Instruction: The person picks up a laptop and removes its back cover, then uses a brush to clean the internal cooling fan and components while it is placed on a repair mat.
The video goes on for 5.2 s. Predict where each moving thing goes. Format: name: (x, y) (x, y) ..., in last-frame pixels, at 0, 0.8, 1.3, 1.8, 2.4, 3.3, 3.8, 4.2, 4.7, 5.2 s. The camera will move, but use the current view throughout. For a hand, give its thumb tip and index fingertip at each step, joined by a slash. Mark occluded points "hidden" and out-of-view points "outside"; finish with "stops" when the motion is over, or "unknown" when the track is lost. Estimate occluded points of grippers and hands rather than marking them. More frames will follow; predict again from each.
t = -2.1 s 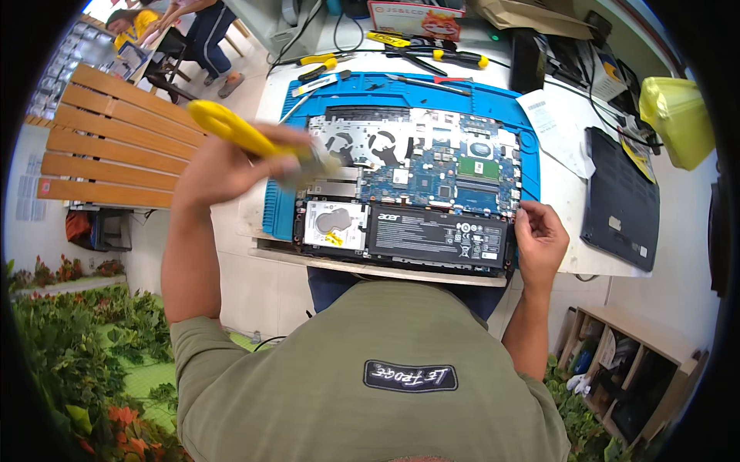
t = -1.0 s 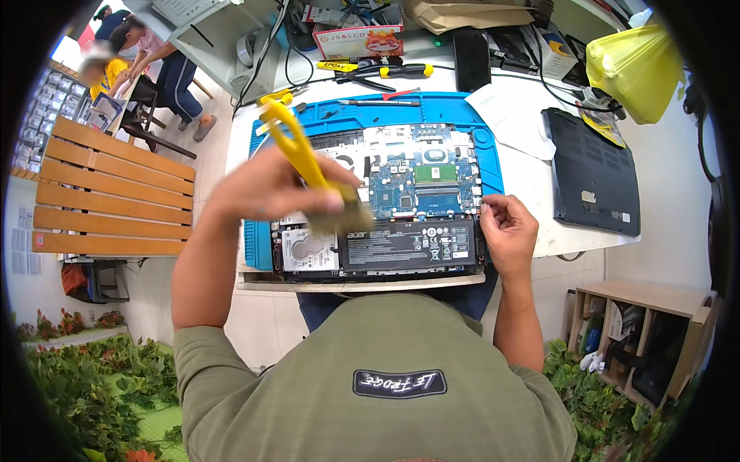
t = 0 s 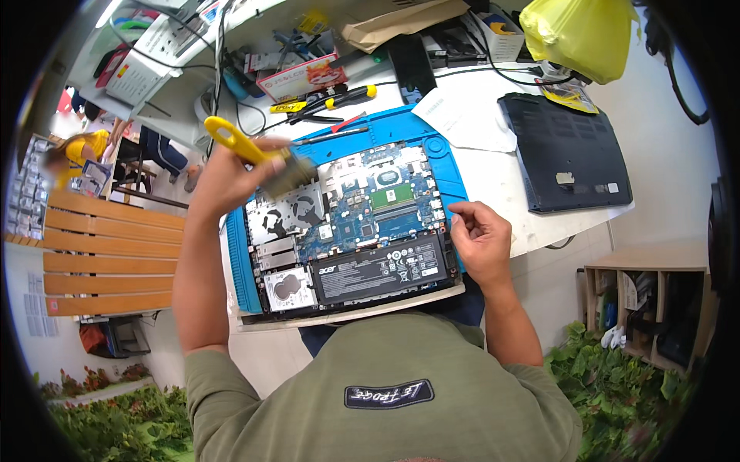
yellow-handled brush: (259, 155) (407, 158) (371, 90) (385, 111) (353, 84) (270, 181) (276, 189) (260, 153) (257, 144) (223, 132)
left hand: (287, 179)/(291, 158) (419, 166)/(425, 149) (393, 111)/(400, 93) (392, 126)/(408, 110) (369, 108)/(377, 92) (287, 182)/(293, 166) (298, 207)/(307, 178) (293, 181)/(303, 154) (287, 157)/(285, 136) (247, 144)/(232, 119)

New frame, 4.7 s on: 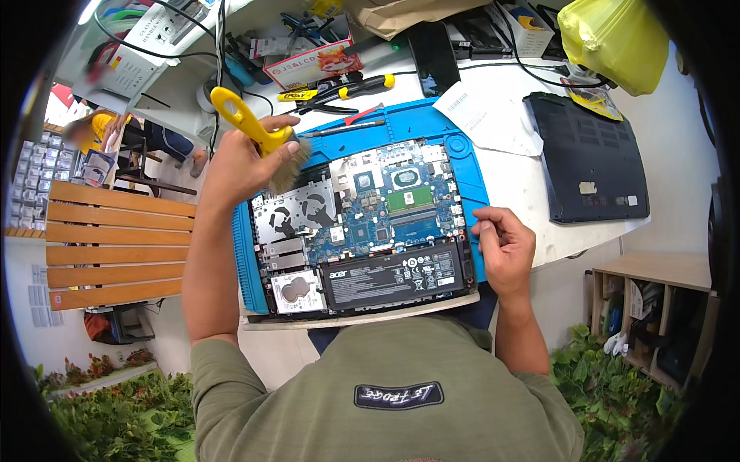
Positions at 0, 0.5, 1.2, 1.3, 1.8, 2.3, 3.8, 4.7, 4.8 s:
yellow-handled brush: (262, 137) (227, 124) (253, 128) (255, 122) (251, 136) (239, 143) stops
white desk drawer: (364, 318) (364, 318) (364, 318) (364, 318) (364, 318) (366, 307) (378, 323) stops
ID badge with lanyard: hidden hidden hidden hidden hidden hidden (358, 351) (306, 352) (306, 353)
flat white and blue box: hidden hidden hidden hidden hidden hidden (412, 332) (404, 338) (399, 350)
left hand: (296, 151)/(294, 128) (251, 137)/(235, 110) (241, 141)/(243, 126) (243, 139)/(243, 125) (233, 148)/(230, 141) (283, 338)/(285, 331) (340, 344)/(361, 333) (299, 328)/(302, 321) (303, 334)/(305, 326)

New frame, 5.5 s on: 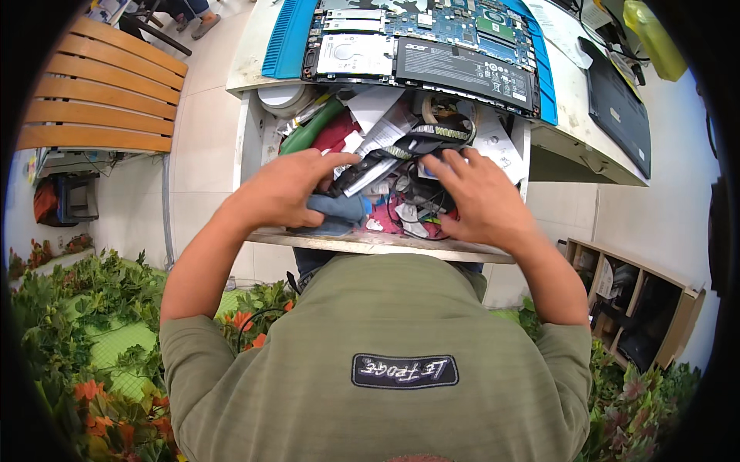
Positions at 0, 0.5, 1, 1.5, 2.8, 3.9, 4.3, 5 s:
blue-gray cloth: (333, 211) (281, 152) (317, 186) (316, 176) (316, 176) hidden hidden hidden
thermal paste syringe: hidden (331, 192) (362, 196) (297, 33) (279, 31) stops
ID badge with lanyard: (368, 171) (337, 138) (365, 139) (365, 139) (365, 139) hidden hidden hidden
flat white and blue box: (430, 169) (442, 165) (455, 160) (469, 156) (469, 156) hidden hidden hidden
black device with tangled cable: (423, 196) (417, 197) (428, 193) (444, 188) (444, 188) hidden hidden hidden
left hand: (316, 215)/(352, 160) (276, 152)/(288, 114) (306, 188)/(319, 121) (316, 56)/(302, 31) (275, 220)/(258, 207) (299, 207)/(310, 217) (300, 177)/(317, 186) (314, 136)/(360, 73)
right hand: (449, 214)/(432, 156) (436, 213)/(414, 180) (386, 202)/(386, 191) (442, 93)/(448, 67) (477, 238)/(482, 230) (441, 255)/(431, 265) (458, 203)/(446, 212) (499, 179)/(501, 167)

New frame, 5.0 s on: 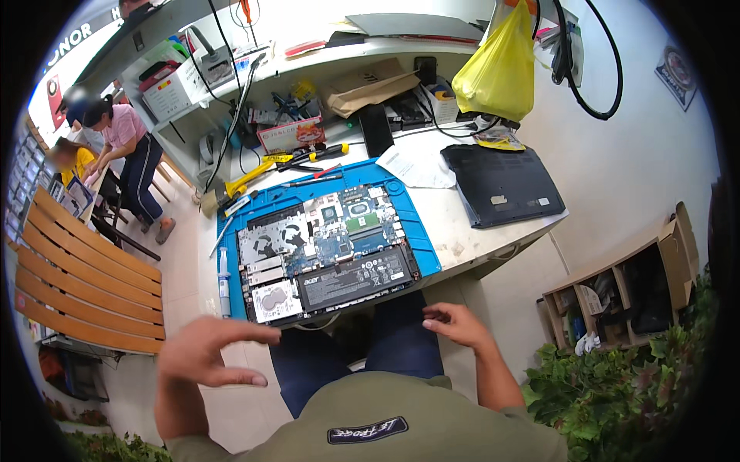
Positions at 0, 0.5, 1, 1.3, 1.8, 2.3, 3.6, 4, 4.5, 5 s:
dual-fan copper heatsink assembly: hidden hidden hidden hidden hidden hidden (423, 56) (414, 68) (408, 72) (410, 73)
flat gray panel: (414, 25) (426, 20) (445, 4) (442, 2) (442, 0) (442, 0) (444, 19) (420, 25) stops
yellowish paper strip: hidden hidden hidden hidden hidden hidden (401, 106) (381, 118) (376, 124) (301, 71)
left hand: (267, 383)/(276, 338) (387, 57)/(382, 44) (399, 15)/(403, 13) (401, 6)/outside (400, 1)/outside outside (401, 34)/(403, 31) (402, 36)/(397, 35) (367, 108)/(374, 103) (296, 66)/(298, 55)
right hand: (425, 326)/(428, 310) (430, 61)/(426, 59) (442, 44)/(450, 38) (432, 23)/(444, 22) (398, 32)/(400, 29) (406, 29)/(405, 30) (417, 73)/(416, 52) (415, 88)/(413, 67) (405, 89)/(406, 69) (417, 89)/(412, 68)

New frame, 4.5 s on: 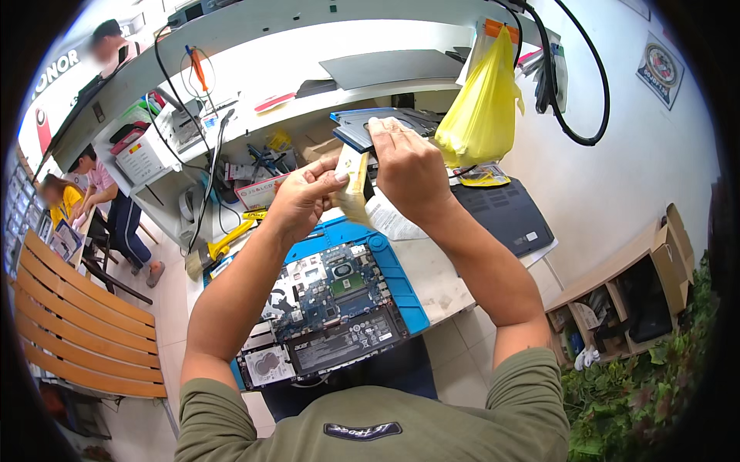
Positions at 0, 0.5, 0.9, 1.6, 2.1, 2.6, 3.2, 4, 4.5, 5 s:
yellow-handled brush: (220, 246) (220, 246) (220, 246) (220, 246) (220, 246) (220, 246) (220, 246) (228, 235) (219, 236) (249, 239)
dual-fan copper heatsink assembly: (382, 127) (384, 130) (365, 152) (366, 195) (375, 244) (365, 276) (393, 296) (389, 302) (378, 301) (395, 293)
yellowish paper strip: (351, 185) (269, 132) hidden hidden hidden hidden hidden hidden hidden hidden
left hand: (341, 171)/(349, 159) (263, 127)/(265, 114) (278, 65)/(288, 51) (324, 195)/(306, 149) (330, 281)/(321, 222) (323, 313)/(311, 256) (368, 340)/(339, 291) (224, 245)/(222, 230) (213, 244)/(212, 233) (226, 208)/(230, 203)
right hand: (379, 147)/(380, 123) (393, 148)/(386, 124) (398, 171)/(382, 146) (396, 213)/(390, 188) (436, 247)/(428, 244) (427, 272)/(416, 267) (465, 291)/(420, 249) (444, 260)/(390, 246) (426, 255)/(370, 247) (455, 249)/(399, 237)

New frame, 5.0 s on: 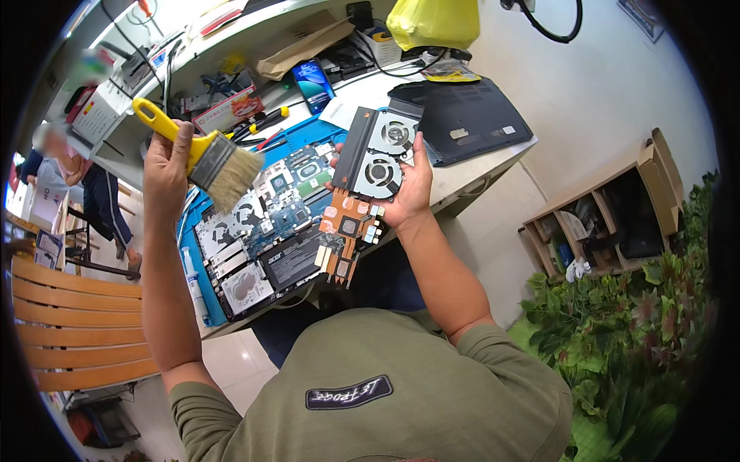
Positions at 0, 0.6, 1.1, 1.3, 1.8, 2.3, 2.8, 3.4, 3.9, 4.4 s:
yellow-handled brush: (202, 150) (197, 174) (214, 158) (245, 154) (241, 138) (287, 135) (277, 121) (246, 137) (274, 153) (278, 133)
dual-fan copper heatsink assembly: (365, 185) (344, 217) (324, 198) (330, 194) (322, 206) (318, 203) (322, 198) (323, 188) (330, 196) (327, 201)
left hand: (178, 128)/(183, 125) (219, 169)/(212, 142) (264, 168)/(261, 151) (271, 165)/(273, 154) (278, 153)/(286, 143) (297, 148)/(301, 139) (289, 136)/(295, 123) (287, 158)/(289, 147) (279, 149)/(283, 140) (288, 140)/(294, 128)
right hand: (424, 132)/(361, 125) (386, 155)/(322, 156) (370, 141)/(310, 143) (378, 136)/(318, 139) (363, 145)/(303, 154) (357, 140)/(297, 152) (372, 132)/(302, 141) (376, 126)/(307, 131) (385, 128)/(320, 128) (377, 136)/(309, 146)

